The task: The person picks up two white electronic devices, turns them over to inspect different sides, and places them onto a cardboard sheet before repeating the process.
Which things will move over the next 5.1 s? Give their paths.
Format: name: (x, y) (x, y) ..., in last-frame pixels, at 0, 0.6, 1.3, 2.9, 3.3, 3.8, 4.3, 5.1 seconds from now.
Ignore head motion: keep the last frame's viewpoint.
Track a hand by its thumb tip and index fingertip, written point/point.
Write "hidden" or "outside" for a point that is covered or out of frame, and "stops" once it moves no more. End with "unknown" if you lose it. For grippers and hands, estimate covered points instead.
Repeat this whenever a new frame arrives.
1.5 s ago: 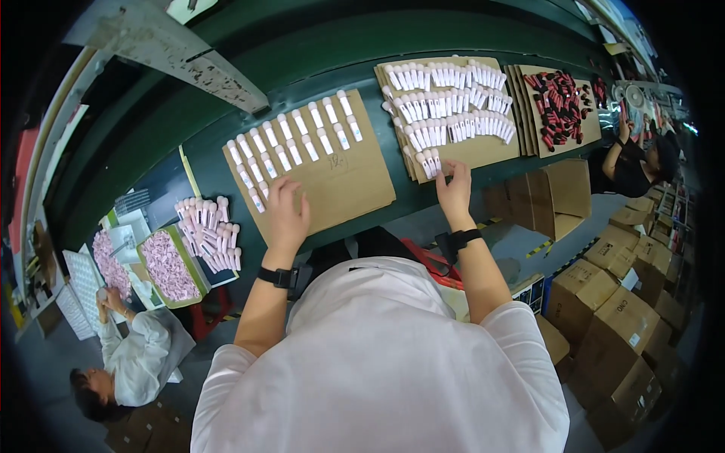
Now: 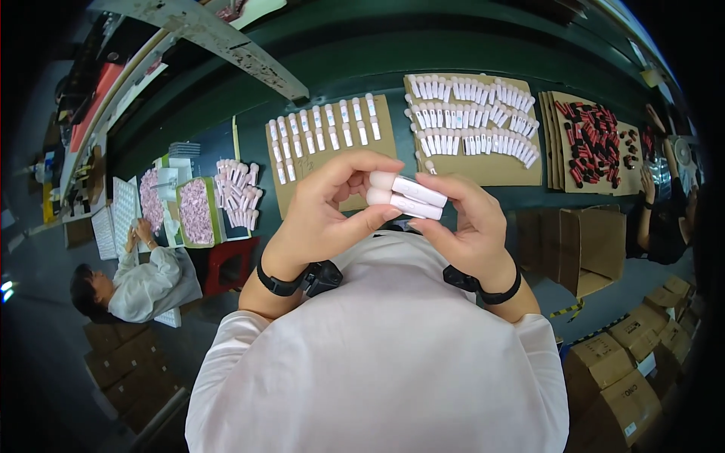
white device with rounded pink head: (408, 188) (390, 191) (387, 190) (378, 195) (352, 191) (293, 196) (304, 175) (301, 165)
white device with rounded pink head: (404, 204) (385, 209) (389, 206) (397, 196) (366, 191) (319, 186) (316, 174) (314, 164)
white device with rounded pink head: (432, 169) (432, 169) (432, 169) (432, 169) (432, 169) (432, 169) (432, 169) (419, 161)
left hand: (390, 205)/(394, 162) (380, 208)/(378, 164) (380, 194)/(380, 159) (378, 196)/(379, 155) (353, 181)/(351, 158) (300, 200)/(298, 193) (312, 194)/(313, 187) (309, 195)/(309, 187)
right hand: (415, 229)/(419, 178) (395, 226)/(401, 182) (397, 218)/(398, 179) (406, 198)/(397, 156) (368, 183)/(365, 155) (330, 192)/(327, 182) (328, 193)/(323, 186) (418, 174)/(421, 165)

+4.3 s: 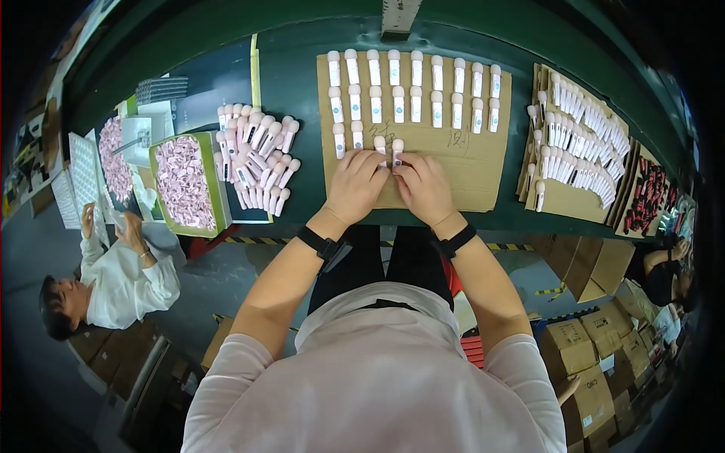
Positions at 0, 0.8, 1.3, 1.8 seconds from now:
white device with rounded pink head: (540, 196) (534, 180) (569, 228) (630, 349)
left hand: (382, 177)/(385, 168) (387, 185)/(393, 176) (535, 230)/(543, 212) (599, 331)/(622, 323)
right hand: (403, 177)/(400, 169) (521, 187)/(529, 181) (556, 222)/(568, 216) (603, 321)/(623, 301)

